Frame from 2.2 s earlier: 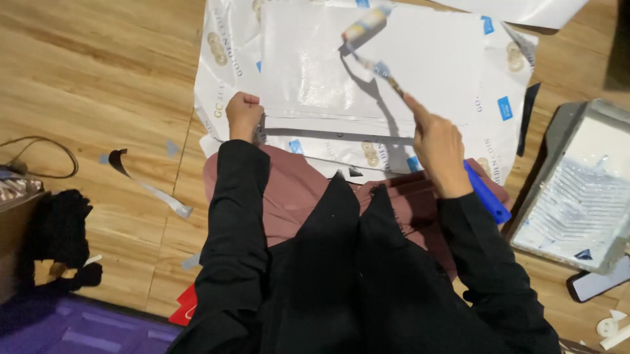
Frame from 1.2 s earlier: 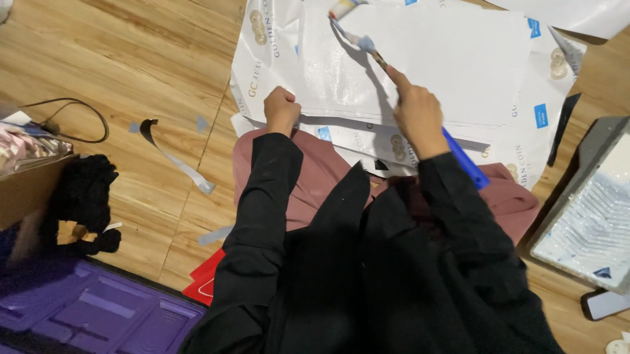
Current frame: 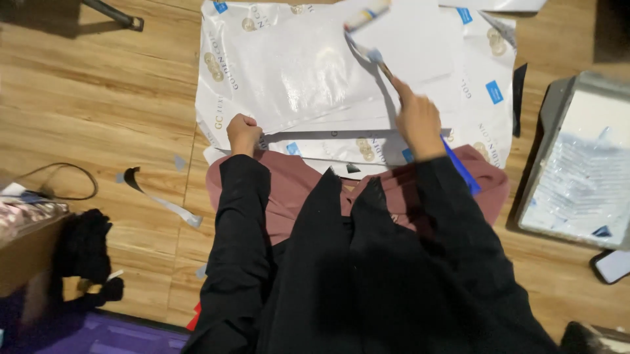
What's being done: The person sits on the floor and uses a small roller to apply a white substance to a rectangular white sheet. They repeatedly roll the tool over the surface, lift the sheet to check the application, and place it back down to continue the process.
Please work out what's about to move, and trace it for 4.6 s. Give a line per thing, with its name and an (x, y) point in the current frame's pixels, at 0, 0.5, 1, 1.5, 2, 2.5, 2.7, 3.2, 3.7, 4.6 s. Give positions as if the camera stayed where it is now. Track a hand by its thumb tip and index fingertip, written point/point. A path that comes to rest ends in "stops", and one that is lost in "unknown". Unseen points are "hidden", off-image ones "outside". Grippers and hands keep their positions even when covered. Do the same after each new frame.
small paint roller with blue handle: (394, 81) (454, 156) (467, 152) (459, 76) (483, 131) (449, 66) (420, 46) (483, 91) (381, 126) (307, 142)
rectangular white sheet: (349, 59) (345, 66) (341, 72) stops
left hand: (255, 133)/(253, 125) (242, 129)/(241, 121) (373, 135)/(384, 115) (374, 130)/(382, 109) (374, 127)/(382, 107) (374, 129)/(378, 106) (375, 127)/(377, 110) (373, 128)/(377, 106) (254, 114)/(241, 94) (182, 122)/(180, 121)
right hand: (405, 102)/(394, 80) (459, 178)/(443, 155) (474, 190)/(463, 161) (456, 109)/(444, 90) (488, 173)/(475, 149) (463, 95)/(445, 77) (439, 75)/(420, 58) (514, 119)/(485, 96) (406, 135)/(375, 117) (350, 151)/(311, 137)

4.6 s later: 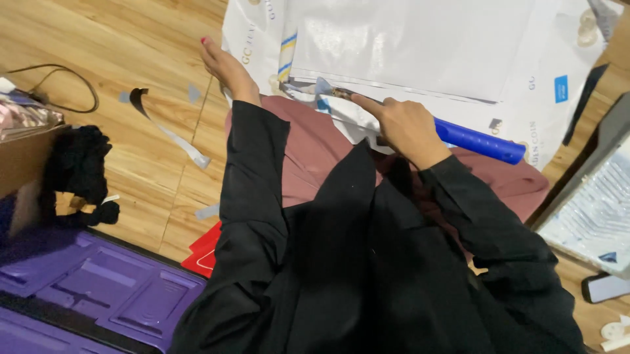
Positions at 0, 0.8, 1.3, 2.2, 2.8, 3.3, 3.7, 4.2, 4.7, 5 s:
small paint roller with blue handle: (362, 100) outside (587, 223) (581, 225) (581, 225) (581, 225) (581, 225) (581, 225) (570, 231) (600, 253)
rectangular white sheet: (404, 34) (404, 34) (404, 34) (409, 15) outside outside outside hidden hidden hidden
left hand: (205, 42)/(200, 41) (286, 61)/(277, 50) (325, 68)/(303, 16) (407, 102)/(410, 96) outside outside outside (284, 42)/(271, 29) (275, 40)/(260, 27) (276, 40)/(261, 26)
right hand: (393, 119)/(354, 94) outside (573, 241)/(604, 230) (536, 66)/(537, 74) unknown

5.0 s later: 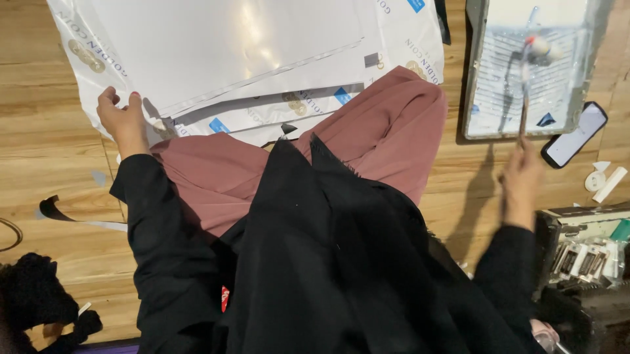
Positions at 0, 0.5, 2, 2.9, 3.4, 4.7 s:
small paint roller with blue handle: (524, 123) (517, 89) (421, 25) (360, 45) (358, 19) (190, 13)
left hand: (132, 93)/(112, 89) (145, 93)/(127, 82) (142, 95)/(130, 82) (142, 87)/(117, 65) (291, 101)/(277, 66) (280, 88)/(271, 66)
right hand: (518, 152)/(520, 136) (522, 111)/(516, 85) (449, 30)/(424, 18) (371, 62)/(357, 46) (363, 32)/(350, 14) (189, 10)/(169, 10)

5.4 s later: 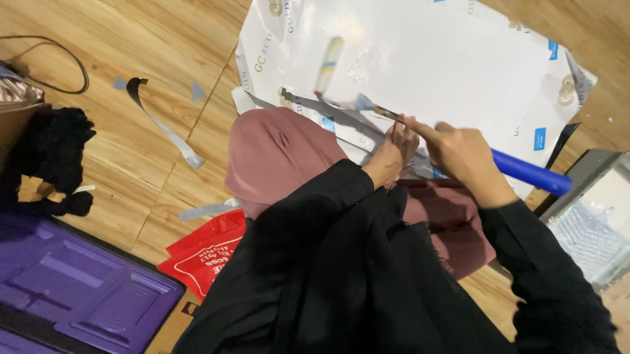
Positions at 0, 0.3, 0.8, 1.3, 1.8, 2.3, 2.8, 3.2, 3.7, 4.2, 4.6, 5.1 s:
small paint roller with blue handle: (406, 120) (372, 109) (389, 116) (448, 162) (513, 200) (475, 142) (403, 123) (391, 121) (408, 133) (387, 97) (518, 215) (540, 229)
rectangular white sheet: (413, 64) (413, 64) (413, 64) (413, 64) (430, 66) (419, 68) (430, 76) (426, 77) (431, 71) (426, 70) (438, 68) (447, 66)
left hand: (414, 167)/(418, 133) (417, 165)/(422, 130) (414, 172)/(414, 137) (291, 79)/(295, 62) (292, 73)/(292, 64) (286, 73)/(291, 60) (302, 80)/(309, 62) (293, 79)/(276, 56) (306, 82)/(310, 70) stops
right hand: (432, 138)/(409, 123) (399, 124)/(372, 110) (409, 134)/(392, 118) (471, 191)/(455, 161) (526, 230)/(513, 197) (485, 173)/(474, 143) (434, 148)/(407, 122) (424, 146)/(394, 120) (434, 159)/(414, 133) (411, 126)/(390, 92) (535, 243)/(526, 217) (549, 260)/(541, 229)

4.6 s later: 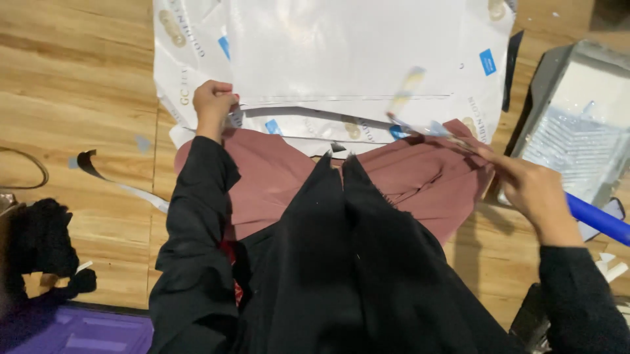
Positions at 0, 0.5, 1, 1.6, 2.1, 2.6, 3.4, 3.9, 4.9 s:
small paint roller with blue handle: (477, 151) (485, 161) (481, 169) (441, 60) (424, 103) (393, 76) (328, 70) (531, 171) (537, 173)
rectangular white sheet: (345, 39) (353, 33) (356, 33) (345, 36) (350, 30) (344, 32) (346, 32) (351, 26) (361, 49)
left hand: (234, 98)/(232, 89) (234, 97)/(230, 88) (236, 98)/(232, 88) (235, 100)/(230, 91) (237, 100)/(232, 90) (234, 99)/(225, 85) (232, 98)/(231, 82) (225, 23)/outside (238, 80)/(238, 64)
right hand: (503, 173)/(484, 151) (526, 184)/(507, 156) (526, 194)/(513, 163) (468, 79)/(463, 58) (443, 122)/(436, 102) (405, 98)/(394, 75) (343, 85)/(328, 72) (534, 192)/(540, 167) (517, 129)/(523, 115)

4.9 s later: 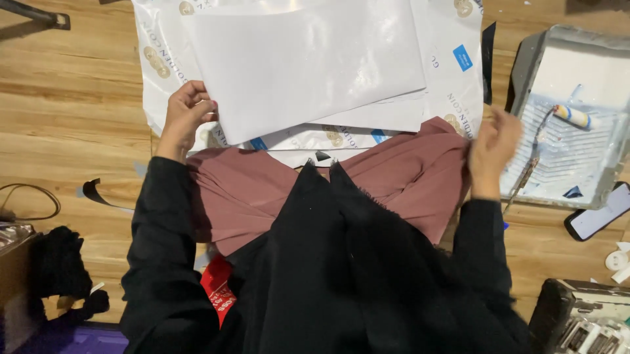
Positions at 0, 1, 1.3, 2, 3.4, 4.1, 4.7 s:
small paint roller with blue handle: (524, 177) (524, 177) (524, 177) (524, 177) (576, 185) (438, 106) (354, 81)
rectangular white sheet: (310, 67) outside outside hidden hidden outside outside
left hand: (212, 105)/(211, 90) outside outside (221, 60)/(205, 38) (221, 108)/(213, 90) (217, 112)/(208, 101) (184, 125)/(164, 106)
right hand: (487, 124)/(492, 110) outside unknown

